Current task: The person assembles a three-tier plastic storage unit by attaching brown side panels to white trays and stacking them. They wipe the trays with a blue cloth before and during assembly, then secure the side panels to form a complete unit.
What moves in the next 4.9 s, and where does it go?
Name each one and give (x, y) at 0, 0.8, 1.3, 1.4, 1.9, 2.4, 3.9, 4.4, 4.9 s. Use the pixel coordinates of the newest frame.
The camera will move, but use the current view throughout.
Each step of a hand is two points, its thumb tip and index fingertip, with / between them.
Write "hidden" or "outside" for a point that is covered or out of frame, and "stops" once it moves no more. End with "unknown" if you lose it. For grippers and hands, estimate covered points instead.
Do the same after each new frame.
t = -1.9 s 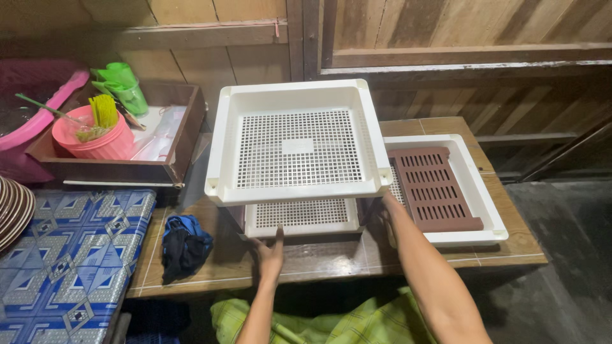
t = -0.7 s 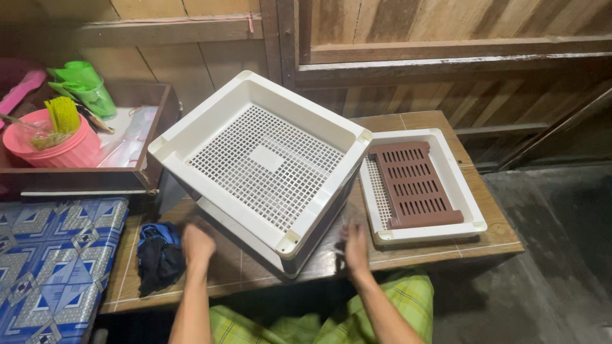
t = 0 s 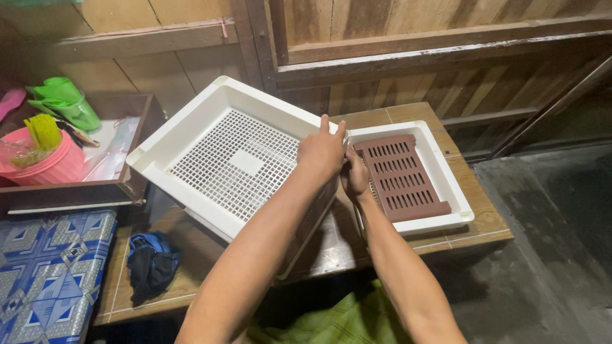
two-tier white plastic rack: (245, 170) (243, 172) (247, 175) (248, 176) (270, 171) (266, 172) (255, 163) (250, 168) (250, 168)
left hand: (345, 158)/(342, 121) (340, 168)/(340, 122) (218, 210)/(188, 204) (234, 212)/(203, 196) (224, 190)/(214, 165) (194, 243)/(200, 221) (324, 233)/(298, 214) (333, 239)/(267, 240) (300, 242)/(298, 239)
right hand: (350, 152)/(338, 142) (357, 146)/(332, 141) (357, 142)/(335, 142) (359, 145)/(339, 145) (368, 190)/(347, 184) (369, 188)/(345, 181) (321, 237)/(307, 242) (323, 139)/(337, 116) (332, 126)/(334, 113)

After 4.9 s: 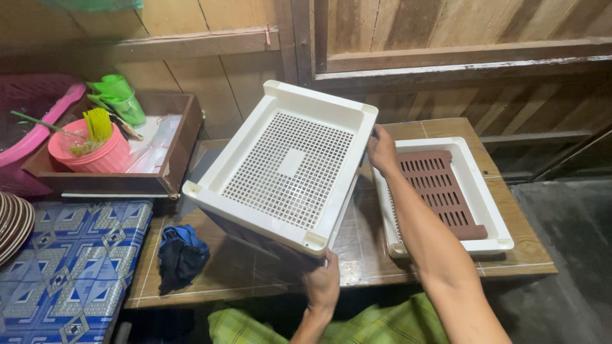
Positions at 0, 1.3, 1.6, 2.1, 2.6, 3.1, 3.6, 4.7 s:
two-tier white plastic rack: (286, 172) (299, 171) (300, 171) (301, 171) (299, 171) (301, 173) (295, 180) (295, 180)
left hand: (329, 250)/(327, 247) (382, 211)/(379, 180) (380, 202)/(394, 179) (381, 218)/(373, 177) (244, 232)/(236, 228) (246, 234)/(234, 227) (278, 254)/(256, 250) (430, 213)/(421, 206)
right hand: (367, 137)/(369, 124) (376, 212)/(381, 192) (377, 218)/(379, 202) (376, 220)/(383, 203) (370, 213)/(377, 209) (385, 220)/(389, 198) (408, 223)/(426, 198) (460, 212)/(479, 203)

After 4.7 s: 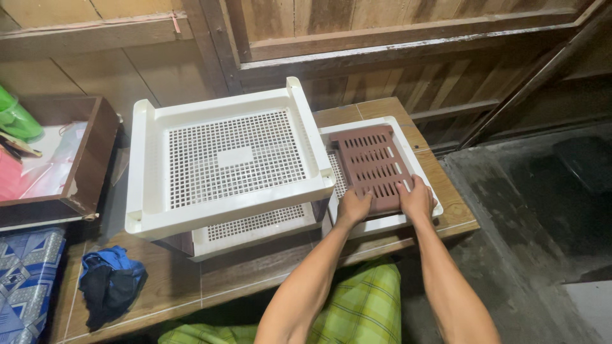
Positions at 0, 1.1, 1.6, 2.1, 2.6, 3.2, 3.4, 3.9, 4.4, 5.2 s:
brown slotted side panel: (372, 168) (250, 114) (209, 99) (326, 85) (317, 84) (314, 89) (310, 93) (310, 95) (313, 89) (318, 88)
left hand: (371, 192)/(364, 186) (252, 179)/(220, 111) (295, 173)/(293, 166) (369, 152)/(344, 100) (364, 152)/(336, 101) (357, 159)/(335, 99) (356, 160)/(332, 100) (356, 164)/(334, 109) (274, 57)/(274, 53) (294, 82)/(286, 65)
right hand: (399, 186)/(414, 176) (311, 188)/(313, 153) (278, 185)/(283, 164) (346, 156)/(357, 136) (335, 154)/(346, 142) (337, 169)/(339, 154) (331, 174)/(330, 156) (332, 181)/(332, 169) (320, 165)/(336, 140) (322, 165)/(333, 143)

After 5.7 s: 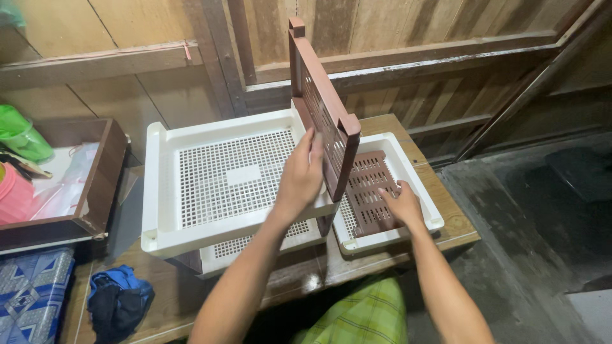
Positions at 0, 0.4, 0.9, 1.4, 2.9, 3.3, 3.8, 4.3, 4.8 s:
brown slotted side panel: (372, 191) (370, 184) (372, 188) (394, 179) outside (11, 162) (45, 168) (55, 165) (57, 170)
left hand: (317, 143)/(311, 130) (390, 217)/(383, 205) (376, 210)/(349, 205) (387, 205)/(368, 180) (106, 217)/(57, 194) (67, 228)/(59, 216) (134, 234)/(104, 212) (136, 234)/(113, 214) (140, 236)/(109, 211)
right hand: (381, 192)/(396, 183) (380, 198)/(392, 197) (382, 202)/(398, 200) (405, 200)/(429, 190) (52, 231)/(43, 138) (68, 229)/(60, 146) (112, 251)/(87, 163) (118, 252)/(97, 169) (121, 254)/(102, 172)

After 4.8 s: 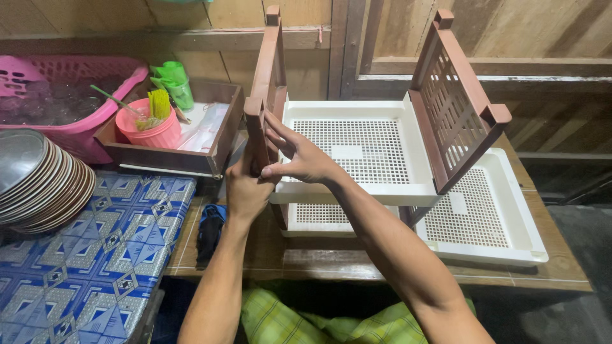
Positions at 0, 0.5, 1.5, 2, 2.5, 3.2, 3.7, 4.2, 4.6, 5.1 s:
brown slotted side panel: (454, 104) (454, 104) (454, 104) (454, 104) (454, 104) (455, 104) (462, 105) (466, 103) (456, 102) (456, 102)
white perforated plastic tray: (466, 205) (466, 205) (466, 205) (466, 205) (466, 205) (466, 205) (466, 205) (466, 205) (466, 205) (485, 204)
left hand: (279, 168)/(266, 141) (280, 167)/(264, 136) (279, 158)/(270, 147) (278, 160)/(270, 150) (281, 163)/(270, 154) (288, 184)/(290, 186) (290, 184)/(289, 188) (296, 182)/(285, 174) (332, 235)/(305, 224) (277, 237)/(266, 232)
right hand: (265, 177)/(263, 111) (268, 173)/(265, 113) (286, 93)/(293, 86) (286, 81)/(282, 76) (286, 87)/(290, 84) (475, 180)/(455, 165) (467, 192)/(443, 179) (475, 194)/(455, 176) (434, 248)/(452, 225) (461, 257)/(467, 244)

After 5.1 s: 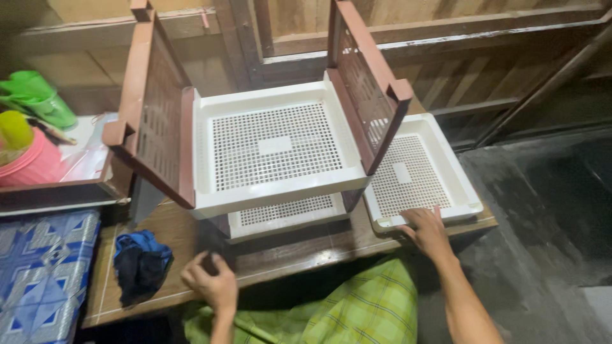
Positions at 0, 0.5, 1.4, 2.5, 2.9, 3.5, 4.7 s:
white perforated plastic tray: (412, 174) (407, 171) (413, 171) (472, 182) (481, 209) (477, 221) (467, 189)
blue and black cloth: (141, 265) (156, 262) (433, 206) (426, 222) (449, 155) (417, 224) (505, 157)
left hand: (217, 256)/(204, 254) (160, 267)/(146, 265) (384, 211)/(365, 214) (407, 217)/(404, 215) (407, 239)/(404, 235) (412, 269)/(410, 240) (413, 235)/(403, 222)
right hand: (400, 227)/(404, 214) (378, 231)/(390, 208) (422, 207)/(443, 194) (424, 222)/(427, 197) (448, 137)/(455, 120) (404, 259)/(393, 235) (520, 151)/(513, 146)

